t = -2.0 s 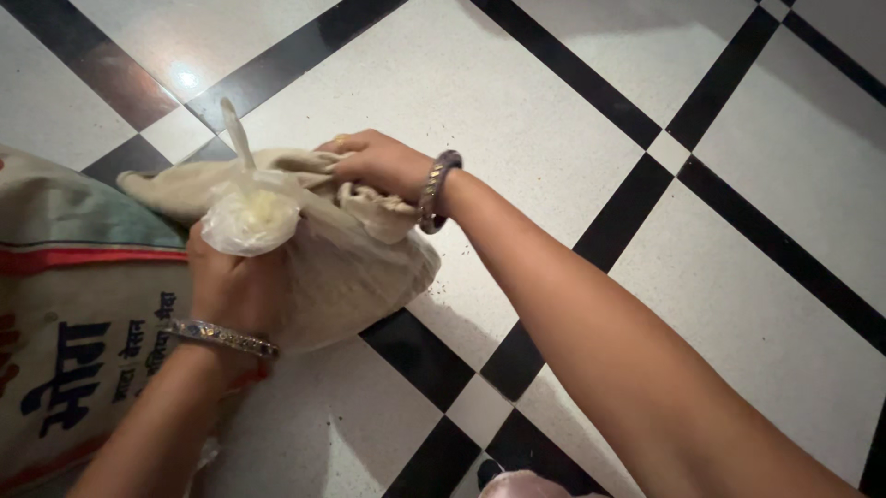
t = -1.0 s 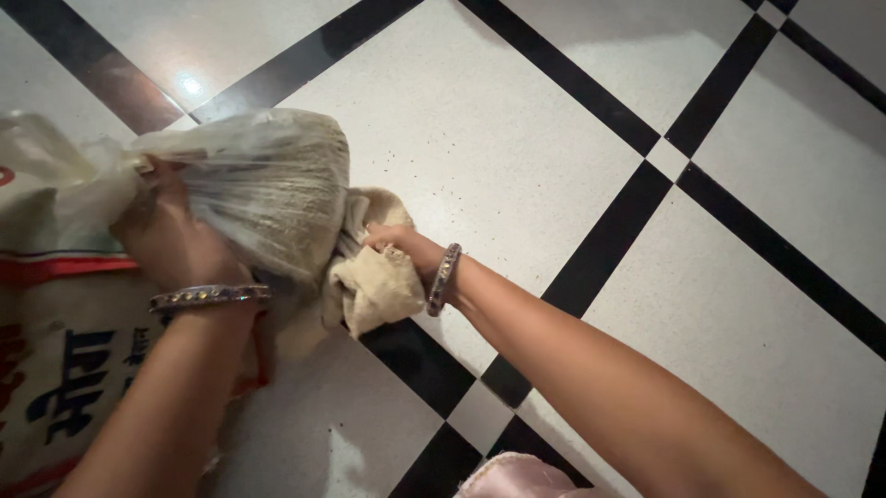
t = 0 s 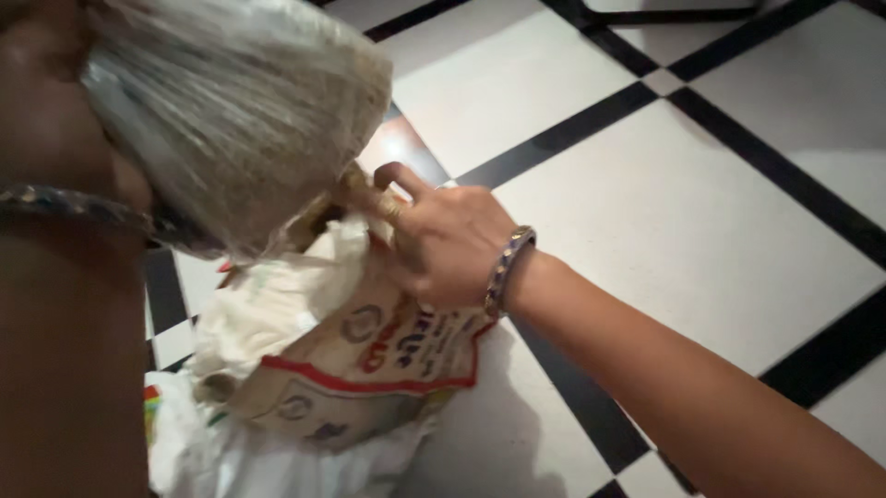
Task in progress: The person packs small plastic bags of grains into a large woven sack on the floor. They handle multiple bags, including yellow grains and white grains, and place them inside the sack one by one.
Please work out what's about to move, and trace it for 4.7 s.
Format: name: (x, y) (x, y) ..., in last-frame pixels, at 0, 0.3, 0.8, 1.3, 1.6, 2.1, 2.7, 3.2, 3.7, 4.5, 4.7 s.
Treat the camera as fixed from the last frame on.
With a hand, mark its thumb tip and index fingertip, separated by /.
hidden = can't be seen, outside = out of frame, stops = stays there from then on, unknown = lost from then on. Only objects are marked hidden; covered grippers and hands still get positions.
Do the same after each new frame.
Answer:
clear knotted bag of greenish grains: (235, 118) (176, 227) (200, 246) (161, 300) (185, 297) (281, 216) (285, 239) (287, 235) (280, 230) (268, 227) (269, 224)
beige cloth bag: (516, 283) (487, 287) (411, 297) (407, 235) (413, 217) (413, 222) (407, 255) (405, 277) (410, 289) (449, 225) (450, 218)
tan printed tote bag with red trim: (360, 339) (342, 353) (329, 344) (338, 340) (349, 324) (352, 334) (360, 338) stops
left hand: outside (49, 106)/(12, 79) (125, 153)/(103, 104) (66, 181)/(42, 144) (98, 190)/(87, 161) (235, 138)/(228, 126) (340, 183)/(277, 149) (320, 164)/(298, 149) (312, 163)/(293, 144) (309, 158)/(293, 148) (306, 157)/(296, 144)
right hand: (384, 264)/(344, 197) (361, 299)/(318, 253) (376, 221)/(353, 200) (352, 206)/(334, 209) (387, 160)/(323, 159) (362, 148)/(344, 137) (326, 154)/(314, 127) (315, 141)/(329, 132) (321, 141)/(333, 129) (312, 135)/(320, 131) (317, 140)/(321, 133)

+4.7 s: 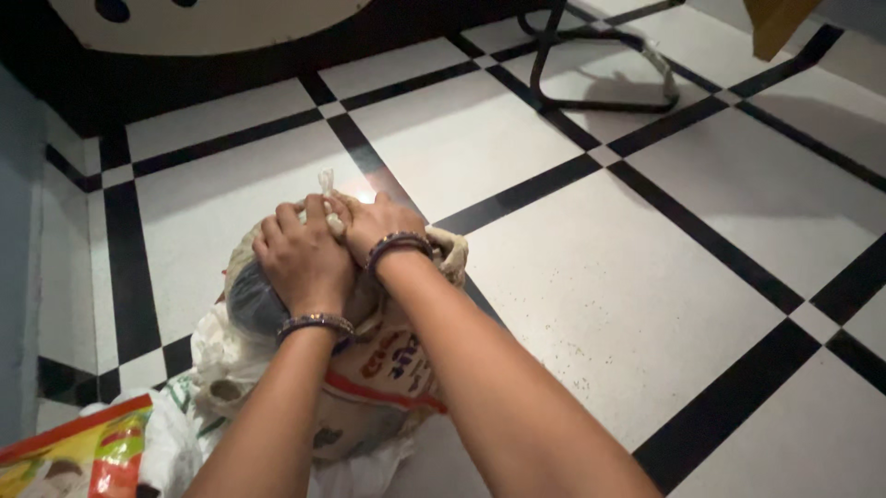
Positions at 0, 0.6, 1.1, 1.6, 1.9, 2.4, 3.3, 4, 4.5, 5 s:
clear knotted bag of greenish grains: (293, 270) (248, 293) hidden hidden hidden hidden hidden outside (408, 482) (429, 472)
beige cloth bag: (446, 256) (397, 400) (347, 476) outside stops
left hand: (328, 215)/(319, 205) (243, 229)/(228, 202) outside outside outside outside outside (315, 425)/(308, 375) (389, 417)/(387, 394) (409, 437)/(393, 399)
right hand: (335, 202)/(335, 196) (276, 277)/(309, 221) (241, 457)/(242, 385) (226, 392)/(260, 374) (161, 467)/(152, 438) (175, 451)/(174, 411) (131, 375)/(178, 365) (347, 385)/(375, 393) (433, 408)/(450, 401) (441, 394)/(451, 373)

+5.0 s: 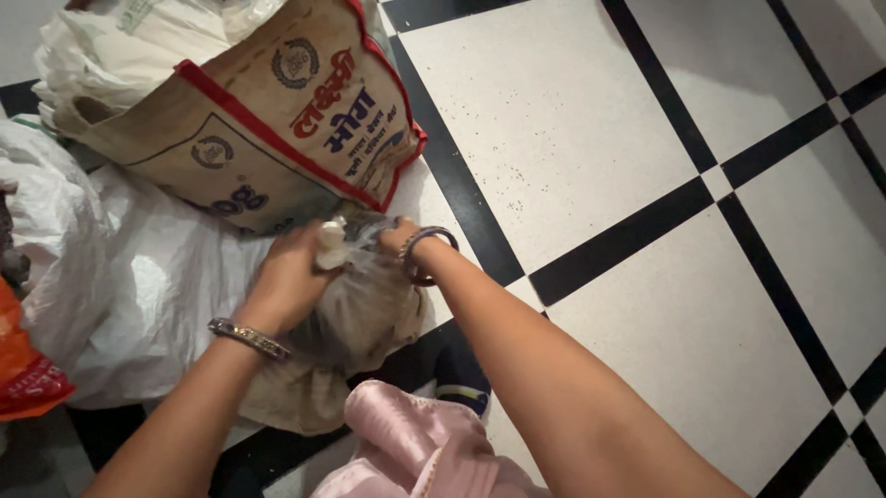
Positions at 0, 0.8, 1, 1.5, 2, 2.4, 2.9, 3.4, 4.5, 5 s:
clear knotted bag of greenish grains: (363, 297) (215, 294) stops
orange and yellow Poha packet: (21, 353) outside outside outside (227, 256) (231, 260) (209, 255) stops
white woven sack: (125, 284) (125, 284) (125, 284) (125, 284) (125, 284) (125, 284) (106, 286) (158, 283) (83, 268) (77, 263)
left hand: (343, 267)/(329, 225) outside outside outside (242, 299)/(191, 299) (234, 311)/(202, 317) outside outside outside outside
right hand: (381, 237)/(395, 221) outside outside/(41, 120) (62, 133)/(141, 145) (208, 205)/(227, 133) (252, 143)/(261, 137) outside outside/(25, 111) outside outside

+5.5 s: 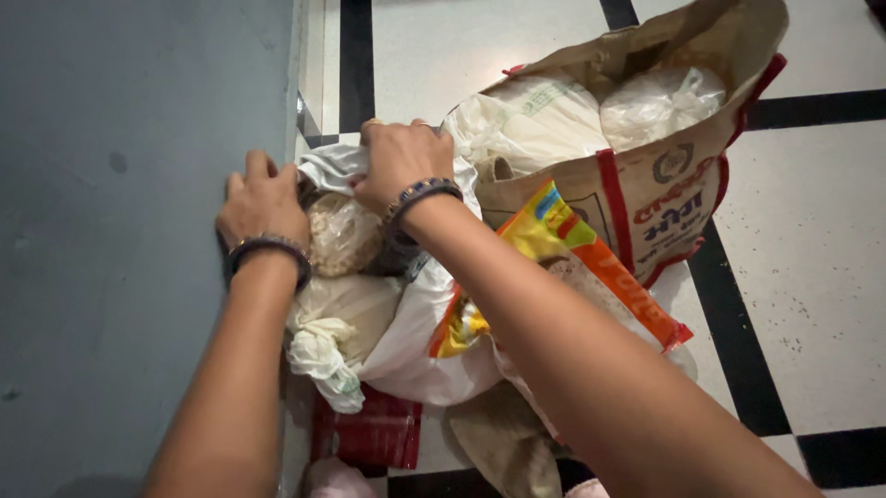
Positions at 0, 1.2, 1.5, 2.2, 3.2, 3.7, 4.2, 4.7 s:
white woven sack: (395, 290) (377, 249) (339, 230) (370, 254) (345, 247) (351, 261) (329, 263) (280, 253)
white knotted bag of grains: (339, 325) (339, 325) (339, 325) (339, 325) (318, 369) (331, 343) hidden hidden
left hand: (285, 175)/(289, 173) (250, 173)/(247, 187) (153, 79)/(173, 88) (279, 279)/(217, 236) (288, 311)/(213, 276) (277, 350)/(222, 261) (113, 78)/(44, 32) (239, 265)/(209, 257)
right hand: (359, 182)/(372, 149) (433, 136)/(451, 101) (430, 170)/(474, 131) (347, 278)/(372, 176) (281, 321)/(285, 290) (378, 372)/(343, 325) (262, 232)/(304, 154) (333, 255)/(279, 204)

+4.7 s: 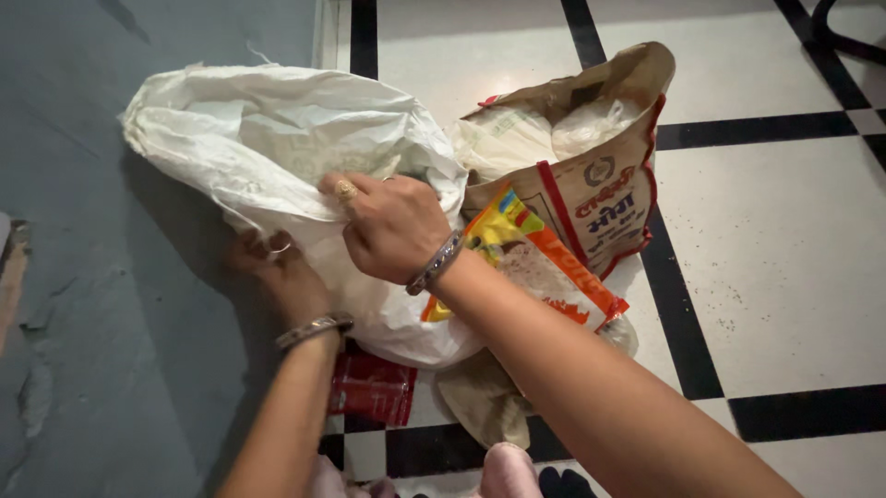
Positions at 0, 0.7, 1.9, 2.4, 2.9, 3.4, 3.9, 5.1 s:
orange and yellow Poha packet: (533, 270) (533, 270) (533, 270) (533, 270) (533, 270) (533, 270) (547, 313) (576, 132)
white woven sack: (325, 208) (359, 222) (367, 242) (348, 198) (329, 225) (332, 220) (369, 213) (369, 213)
small red spice packet: (372, 387) (372, 387) (400, 393) (299, 301) (370, 196) (392, 209) stops
left hand: (279, 236)/(256, 231) (315, 312)/(285, 311) (385, 363)/(384, 346) (267, 316)/(259, 265) (315, 190)/(304, 157) (360, 247)/(332, 220) (519, 261)/(512, 221) (530, 179)/(438, 89)
right hand: (355, 218)/(323, 180) (369, 333)/(316, 280) (382, 338)/(327, 291) (368, 262)/(360, 211) (362, 309)/(348, 274) (413, 234)/(398, 226) (513, 232)/(504, 200) (666, 80)/(662, 67)

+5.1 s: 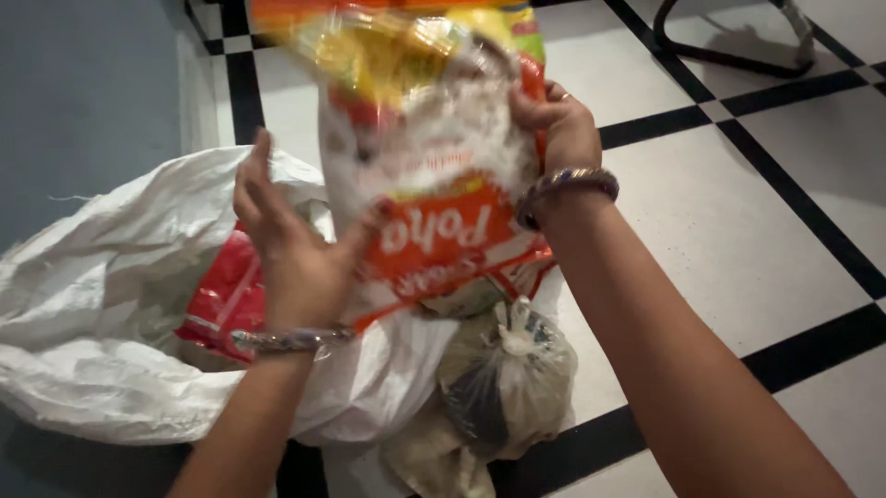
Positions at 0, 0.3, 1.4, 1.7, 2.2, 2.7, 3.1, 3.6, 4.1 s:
orange and yellow Poha packet: (429, 159) (265, 202) (191, 260) (197, 254) (198, 285) (234, 305) (233, 302) (241, 311) (241, 303)
white woven sack: (194, 304) (194, 304) (230, 340) (242, 334) (256, 338) (285, 355) (288, 351) (277, 347) (273, 338)
left hand: (395, 213)/(270, 132) (215, 220)/(177, 168) (262, 258)/(219, 207) (242, 246)/(191, 210) (296, 272)/(247, 239) (218, 203)/(188, 191) (197, 189)/(184, 193) (283, 235)/(265, 214) (225, 203)/(243, 194)
right hand: (511, 94)/(507, 81) (375, 161)/(355, 162) (294, 271)/(325, 280) (339, 262)/(337, 279) (344, 220)/(347, 229) (326, 199)/(345, 178) (313, 211)/(327, 184) (305, 116)/(300, 105) (294, 152)/(302, 158)

